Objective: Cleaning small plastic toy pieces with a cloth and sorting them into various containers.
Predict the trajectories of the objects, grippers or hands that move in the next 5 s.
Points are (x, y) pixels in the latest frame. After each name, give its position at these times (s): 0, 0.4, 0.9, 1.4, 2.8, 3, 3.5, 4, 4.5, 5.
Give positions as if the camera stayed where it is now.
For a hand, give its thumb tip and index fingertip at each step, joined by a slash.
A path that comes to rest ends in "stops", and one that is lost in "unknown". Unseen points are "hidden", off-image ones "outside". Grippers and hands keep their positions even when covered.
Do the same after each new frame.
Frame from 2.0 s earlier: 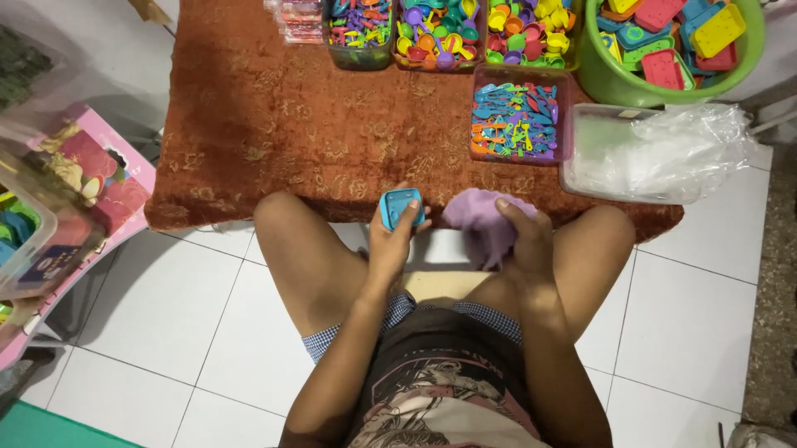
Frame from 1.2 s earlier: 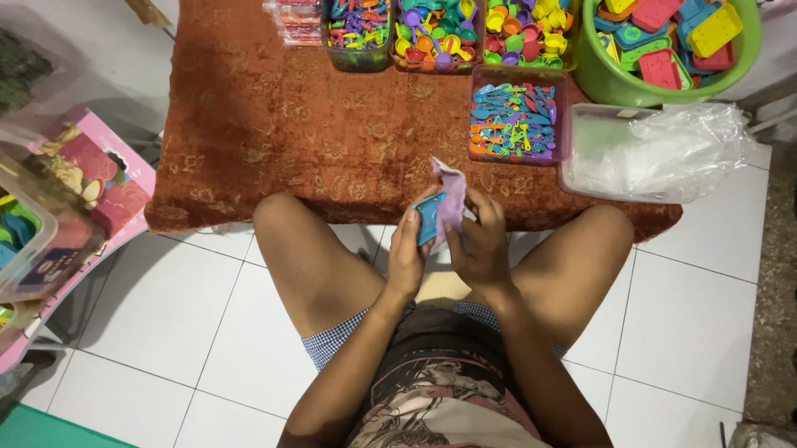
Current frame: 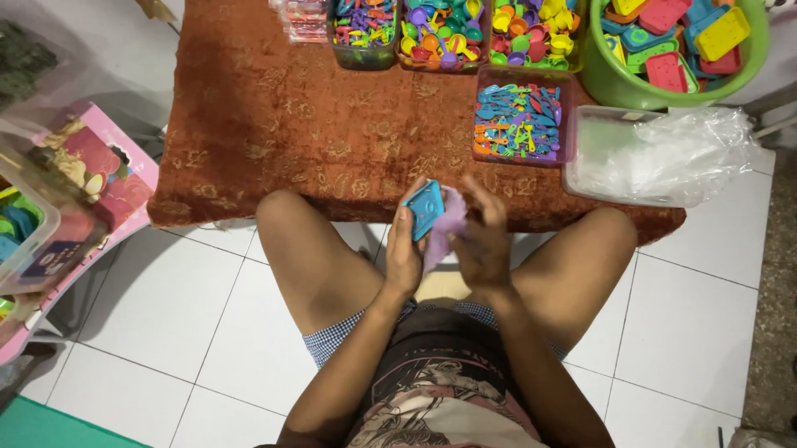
small blue plastic toy stove: (423, 209) (428, 207) (430, 214) (429, 208) (423, 203) (419, 201) (453, 197) (459, 190) (429, 200) (432, 194)
purple and white cloth: (446, 228) (438, 228) (438, 236) (435, 233) (435, 231) (433, 230) (461, 220) (470, 215) (450, 205) (443, 221)
left hand: (403, 208)/(420, 177) (409, 212)/(429, 179) (415, 214)/(437, 182) (409, 215)/(420, 177) (413, 209)/(432, 178) (408, 209)/(420, 174) (358, 192)/(316, 155) (346, 240)/(293, 224) (425, 208)/(428, 175) (433, 213)/(424, 167)
right hand: (447, 231)/(441, 229) (433, 233)/(430, 231) (436, 236)/(438, 241) (428, 243)/(428, 240) (429, 247)/(433, 246) (422, 257)/(427, 245) (452, 232)/(478, 185) (455, 223)/(476, 183) (435, 239)/(446, 230) (428, 247)/(438, 240)

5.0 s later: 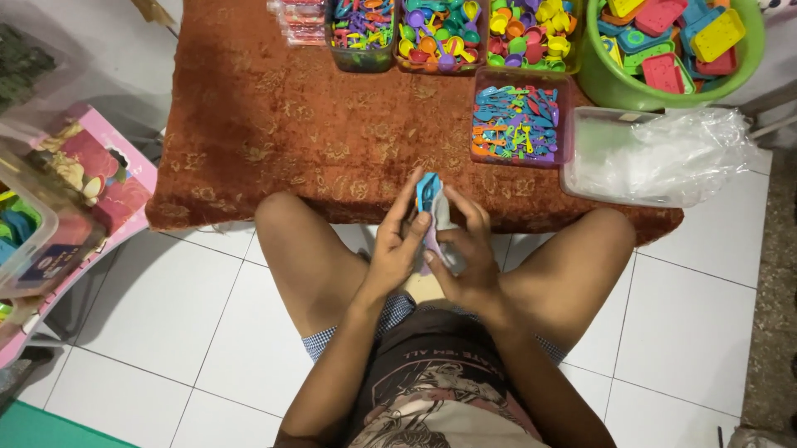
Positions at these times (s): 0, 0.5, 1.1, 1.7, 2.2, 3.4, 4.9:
small blue plastic toy stove: (427, 197) (424, 210) (410, 221) (404, 217) (404, 214) (410, 215) (411, 224)
purple and white cloth: (438, 224) (439, 216) (441, 228) (423, 234) (417, 244) (424, 247) (432, 250)
left hand: (429, 216)/(419, 171) (415, 207)/(416, 183) (394, 229)/(412, 203) (387, 219)/(400, 182) (391, 224)/(391, 178) (388, 206)/(398, 183) (395, 204)/(413, 180)
right hand: (424, 250)/(434, 243) (426, 241)/(440, 241) (428, 253)/(417, 240) (427, 259)/(404, 237) (414, 266)/(402, 250) (427, 253)/(411, 236) (432, 265)/(426, 236)

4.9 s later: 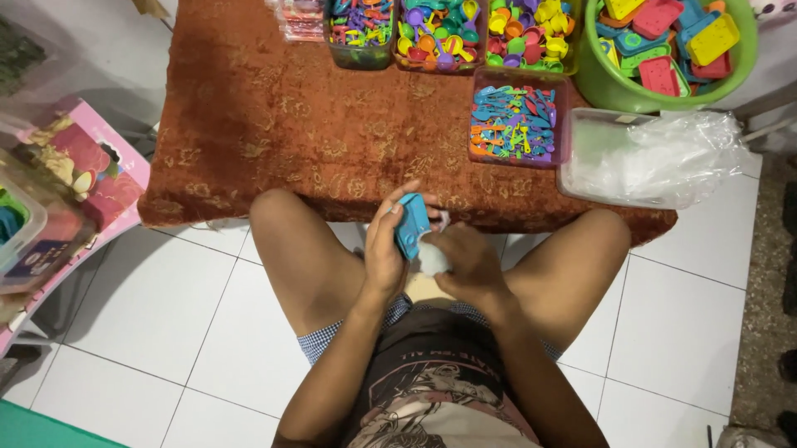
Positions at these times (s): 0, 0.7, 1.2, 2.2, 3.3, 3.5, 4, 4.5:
purple and white cloth: (432, 251) (428, 255) (443, 228) (416, 241) (424, 242) (422, 238) (431, 239) (425, 241)
left hand: (397, 205)/(415, 181) (387, 223)/(407, 183) (400, 222)/(420, 203) (389, 224)/(404, 201) (410, 234)/(428, 208) (402, 232)/(422, 210) stops
right hand: (432, 267)/(426, 237) (428, 268)/(417, 242) (454, 258)/(435, 226) (425, 256)/(408, 225) (421, 256)/(413, 236) (430, 251)/(409, 221) (443, 251)/(420, 229) (436, 258)/(411, 235)

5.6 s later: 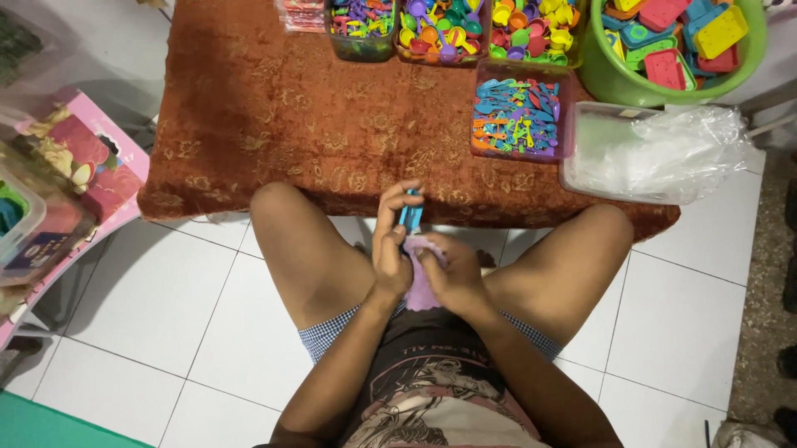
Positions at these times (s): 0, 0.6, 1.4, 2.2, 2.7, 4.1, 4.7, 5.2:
small blue plastic toy stove: (411, 217) (413, 231) (417, 233) (415, 227) (417, 217) (420, 233) (422, 221) (413, 230)
purple and white cloth: (422, 268) (439, 226) (433, 223) (438, 246) (425, 238) (434, 227) (439, 248) (448, 236)
left hand: (406, 226)/(421, 199) (403, 223)/(420, 200) (410, 229)/(428, 205) (402, 222)/(419, 197) (401, 217)/(420, 188) (399, 206)/(429, 197) (415, 221)/(434, 189) (390, 204)/(417, 191)
right hand: (418, 254)/(409, 246) (434, 237)/(423, 223) (438, 234)/(426, 211) (453, 241)/(435, 215) (436, 259)/(404, 235) (446, 237)/(424, 216) (444, 223)/(439, 226) (465, 213)/(456, 205)

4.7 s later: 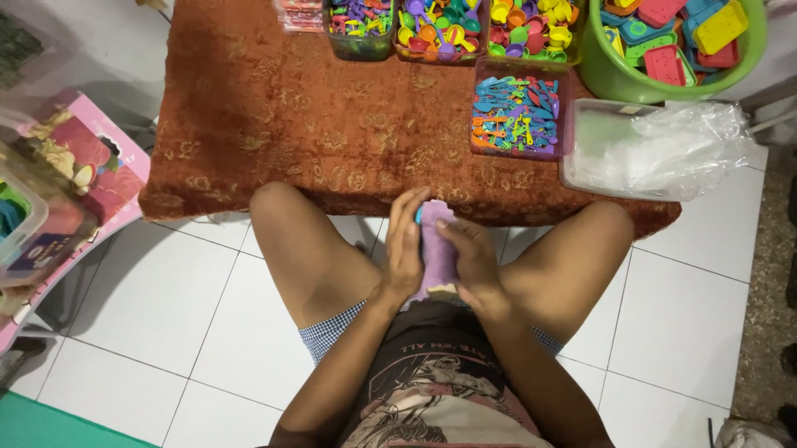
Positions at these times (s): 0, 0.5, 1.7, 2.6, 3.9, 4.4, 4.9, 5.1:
small blue plastic toy stove: (420, 220) (411, 229) (413, 225) (416, 212) (416, 218) (403, 220) (390, 222) (390, 223)
purple and white cloth: (437, 246) (446, 235) (417, 273) (435, 262) (439, 206) (422, 202) (411, 214) (414, 215)
left hand: (412, 220)/(431, 187) (387, 203)/(414, 189) (402, 188)/(434, 206) (426, 215)/(431, 188) (399, 209)/(412, 183) (370, 195)/(392, 194) (354, 184)/(369, 191) (376, 179)/(398, 190)
right hand: (442, 221)/(436, 224) (463, 211)/(454, 203) (418, 262)/(410, 252) (413, 239)/(425, 242) (431, 237)/(428, 208) (412, 252)/(398, 223) (412, 270)/(399, 241) (413, 260)/(399, 228)

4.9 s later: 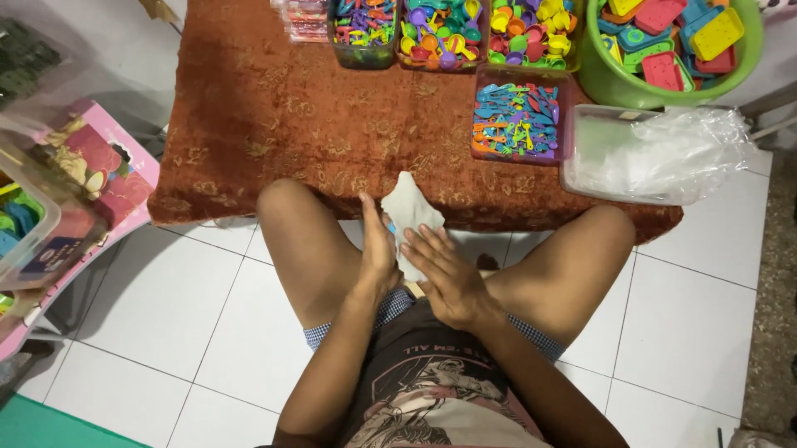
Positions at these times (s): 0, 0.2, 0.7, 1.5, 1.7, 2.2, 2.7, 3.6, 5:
small blue plastic toy stove: (391, 228) (391, 229) (392, 233) (407, 239) (394, 230) (408, 238) (403, 236) (410, 231) (423, 226)
purple and white cloth: (412, 220) (415, 221) (420, 218) (428, 213) (421, 220) (429, 212) (420, 210) (424, 216) (437, 215)
left hand: (356, 190)/(371, 198) (377, 186)/(399, 196) (362, 195)/(414, 205) (366, 196)/(418, 212) (366, 190)/(412, 209) (365, 196)/(410, 212) (358, 201)/(405, 204) (371, 217)/(403, 195) (443, 237)/(425, 197)
right hand: (413, 276)/(400, 247) (414, 266)/(400, 234) (419, 270)/(402, 242) (428, 251)/(410, 233) (416, 269)/(400, 243) (433, 254)/(417, 237) (434, 248)/(417, 227) (432, 239)/(425, 209) (450, 232)/(436, 207)

